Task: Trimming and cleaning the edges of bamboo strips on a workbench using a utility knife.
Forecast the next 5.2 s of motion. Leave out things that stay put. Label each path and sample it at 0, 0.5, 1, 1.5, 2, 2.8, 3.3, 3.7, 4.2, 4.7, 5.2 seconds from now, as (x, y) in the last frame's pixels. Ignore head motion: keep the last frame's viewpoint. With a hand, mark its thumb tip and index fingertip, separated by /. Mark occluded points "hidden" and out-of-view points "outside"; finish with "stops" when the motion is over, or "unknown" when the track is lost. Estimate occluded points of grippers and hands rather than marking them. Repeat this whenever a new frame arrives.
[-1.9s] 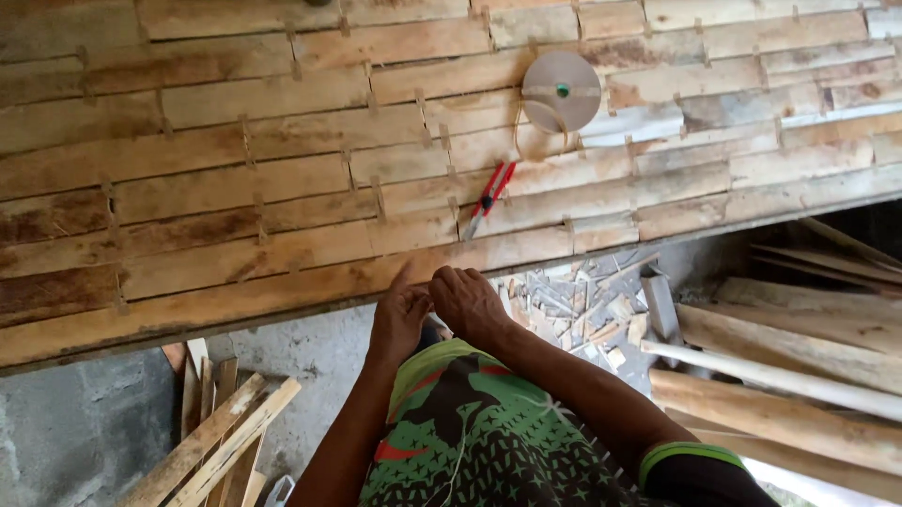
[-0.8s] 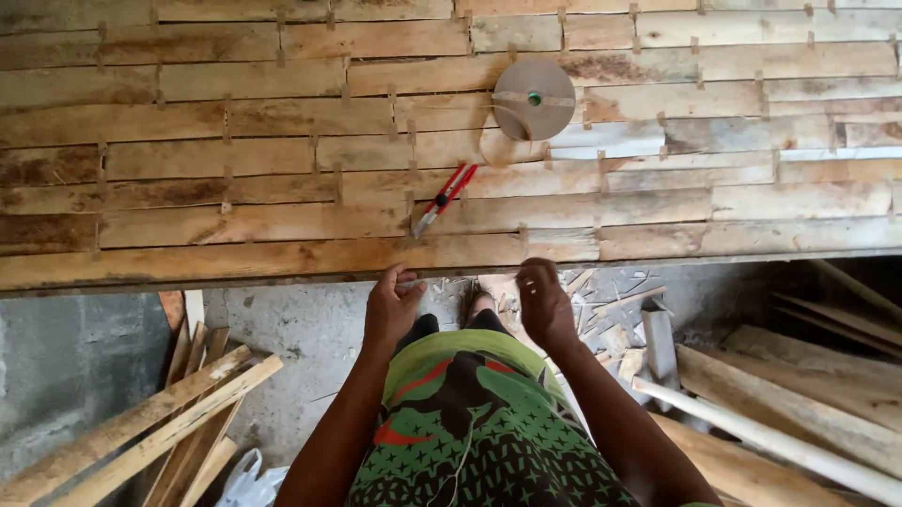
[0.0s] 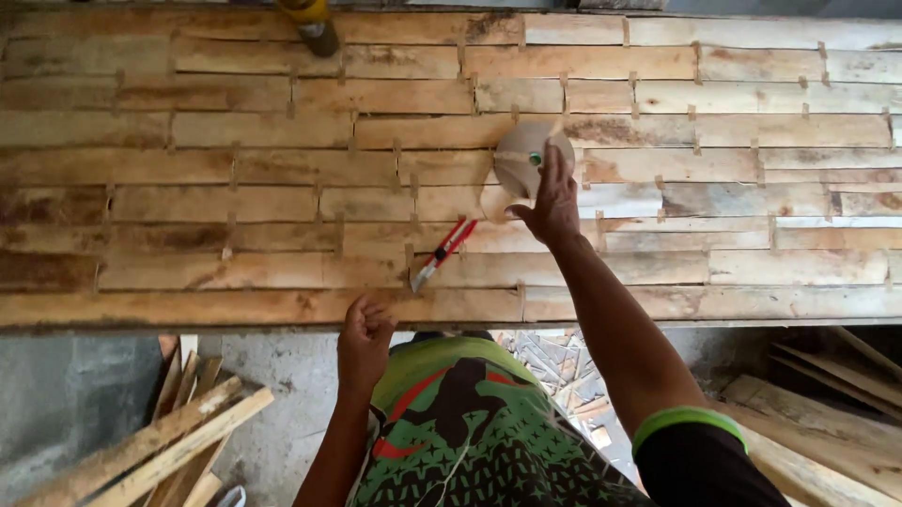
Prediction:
roll of brown tape: (533, 158) (527, 156) (536, 149) (648, 163) (679, 163) (665, 164) stops
short piece of brown tape: hidden (516, 129) (513, 122) (645, 124) (679, 129) (618, 110) (547, 137) (547, 139) (547, 143) stops
left hand: (392, 320)/(372, 295) (377, 298)/(354, 275) (409, 292)/(384, 268) (434, 280)/(406, 255) (444, 266)/(422, 246) (515, 208)/(503, 189) (485, 246)/(471, 229) (478, 249)/(465, 234) (503, 234)/(490, 218) (543, 201)/(540, 175) (566, 178)/(554, 155)
right hand: (508, 211)/(556, 141) (509, 205)/(521, 133) (514, 188)/(518, 130) (609, 189)/(634, 134) (644, 178)/(682, 130) (612, 103)/(611, 101) (558, 121)/(550, 121) (558, 121)/(548, 120) (558, 120)/(551, 124) (558, 124)/(550, 127) (547, 126)/(543, 125)

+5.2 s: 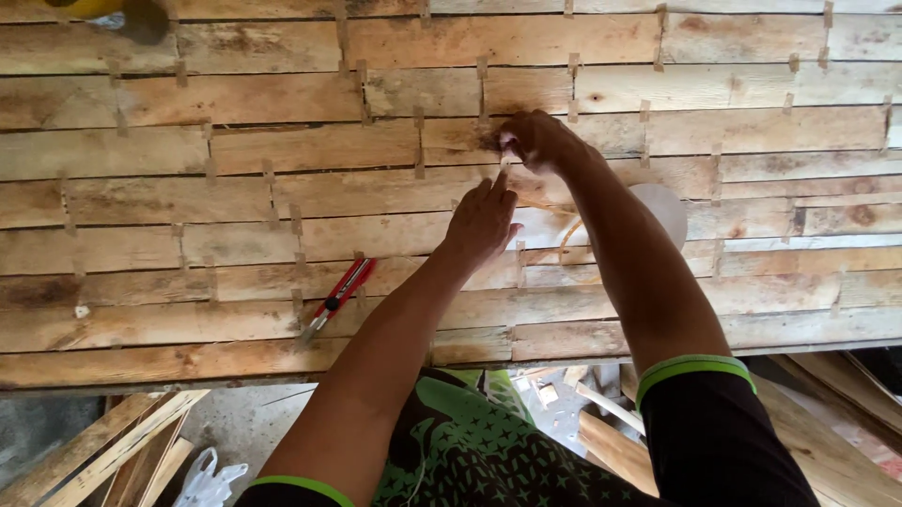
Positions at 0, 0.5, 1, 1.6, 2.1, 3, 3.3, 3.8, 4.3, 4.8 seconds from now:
red utility knife: (337, 299) (337, 299) (337, 299) (337, 299) (337, 299) (325, 353) (313, 309) (137, 315) outside outside
left hand: (518, 231)/(507, 201) (523, 232)/(504, 200) (530, 235)/(502, 196) (515, 222)/(493, 190) (413, 298)/(381, 254) (350, 431)/(351, 427) (285, 447)/(276, 435) (28, 417)/(12, 414) outside outside
right hand: (508, 150)/(503, 146) (517, 163)/(504, 154) (503, 154)/(510, 134) (497, 146)/(515, 124) (494, 181)/(503, 129) (367, 316)/(350, 315) (351, 280)/(350, 275) (188, 298)/(202, 309) outside outside

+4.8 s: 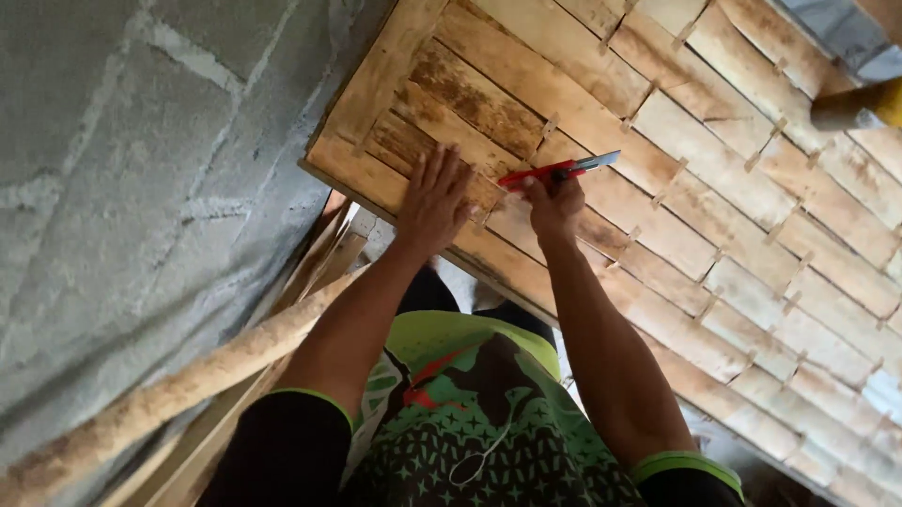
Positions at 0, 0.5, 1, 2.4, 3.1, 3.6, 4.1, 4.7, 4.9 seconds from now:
red utility knife: (560, 170) (564, 167) (545, 166) (531, 199) (530, 204) (541, 214) (544, 212) (573, 155) (574, 155)
left hand: (475, 205)/(471, 163) (480, 200)/(477, 157) (483, 205)/(473, 154) (486, 206)/(476, 154) (483, 208)/(475, 155) (482, 205)/(474, 154) (481, 207)/(472, 154) (486, 202)/(493, 159) (491, 201)/(495, 158)
right hand: (529, 178)/(541, 173) (537, 176)/(544, 169) (545, 184)/(547, 177) (553, 224)/(550, 210) (551, 218)/(553, 214) (561, 232)/(555, 212) (560, 226)/(556, 222) (547, 158)/(552, 158) (550, 161)/(554, 162)

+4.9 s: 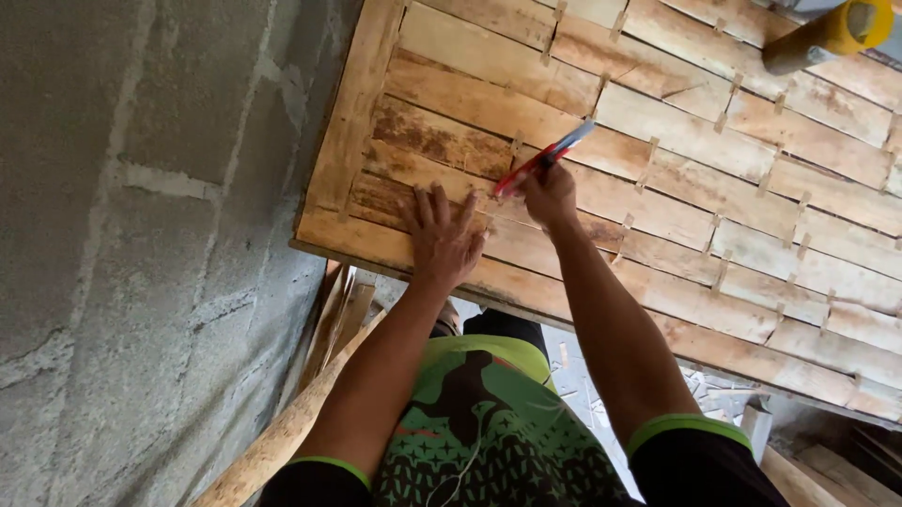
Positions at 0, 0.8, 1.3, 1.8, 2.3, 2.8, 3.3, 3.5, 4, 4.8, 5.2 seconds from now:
red utility knife: (544, 156) (538, 170) (540, 176) (525, 180) (540, 182) (510, 203) (516, 204) (515, 203) (507, 204) (482, 183) (393, 124)
left hand: (483, 230)/(473, 188) (490, 228)/(471, 184) (483, 239)/(456, 189) (491, 298)/(481, 259) (493, 322)/(480, 269) (499, 333)/(484, 272) (500, 334)/(484, 274) (498, 325)/(482, 271) (496, 328)/(482, 273) (431, 276)/(396, 239) (376, 229)/(338, 185)
right hand: (525, 171)/(528, 170) (513, 194)/(519, 191) (518, 199)/(527, 194) (510, 199)/(522, 190) (513, 205)/(525, 198) (498, 224)/(508, 217) (498, 231)/(507, 221) (499, 231)/(506, 222) (495, 228)/(504, 218) (463, 201)/(476, 192) (372, 146)/(375, 137)

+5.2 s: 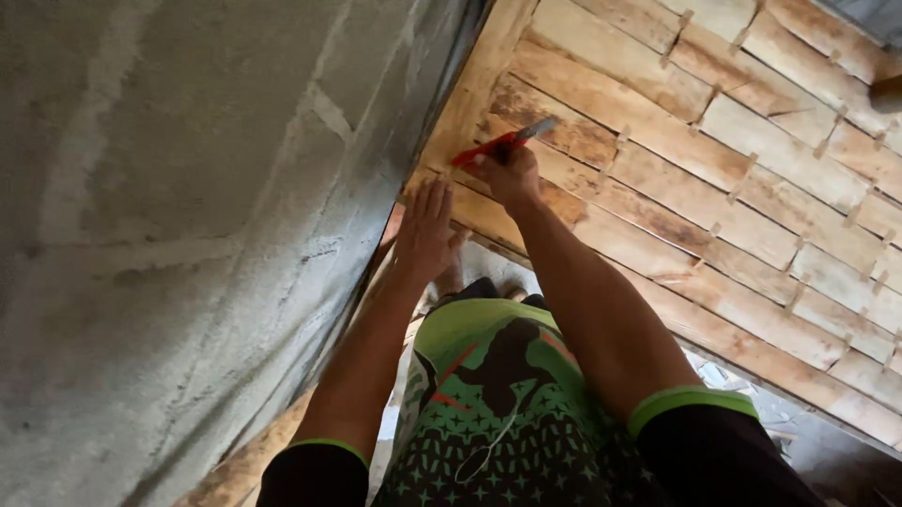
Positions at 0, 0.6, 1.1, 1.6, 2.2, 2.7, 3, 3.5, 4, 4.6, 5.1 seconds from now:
red utility knife: (505, 142) (488, 141) (480, 143) (456, 133) (528, 105) (535, 76) (519, 85) (519, 83) (544, 50) (549, 51) (682, 135)
left hand: (471, 232)/(447, 186) (464, 233)/(440, 180) (462, 231)/(440, 186) (466, 235)/(445, 188) (493, 204)/(473, 158) (498, 200)/(478, 148) (501, 199)/(480, 150) (500, 201)/(479, 150) (501, 199)/(479, 151) (504, 202)/(484, 151) (558, 191)/(553, 138)
right hand: (480, 158)/(485, 150) (474, 159)/(480, 152) (472, 165)/(478, 157) (446, 153)/(450, 148) (510, 119)/(518, 114) (513, 97)/(522, 94) (508, 101)/(517, 98) (511, 100)/(516, 95) (529, 67)/(539, 61) (541, 66)/(548, 60) (651, 147)/(660, 145)

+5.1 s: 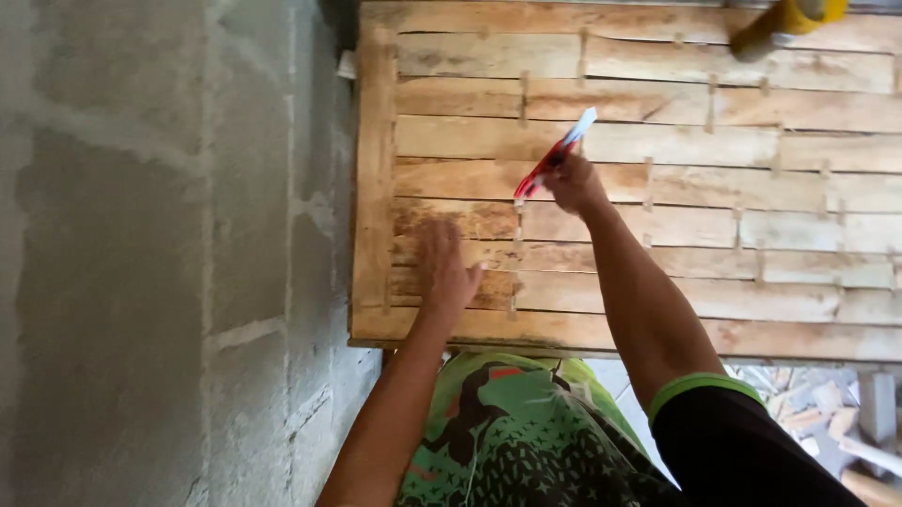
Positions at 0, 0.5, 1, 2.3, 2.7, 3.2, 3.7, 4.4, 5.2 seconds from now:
red utility knife: (555, 155) (552, 159) (565, 156) (471, 269) (474, 264) (561, 211) (550, 196) (541, 129) (548, 140)
left hand: (484, 263)/(452, 224) (523, 274)/(508, 217) (467, 242)/(472, 226) (467, 224)/(467, 220) (451, 200)/(445, 204) (402, 241)/(399, 240) (499, 251)/(488, 211) (469, 196)/(449, 159) (481, 188)/(461, 153)
right hand: (538, 178)/(545, 171) (537, 179)/(546, 171) (542, 177)/(553, 171) (468, 280)/(464, 285) (465, 276)/(461, 287) (540, 229)/(539, 229) (540, 216)/(543, 208) (518, 150)/(528, 147) (517, 145)/(521, 144)

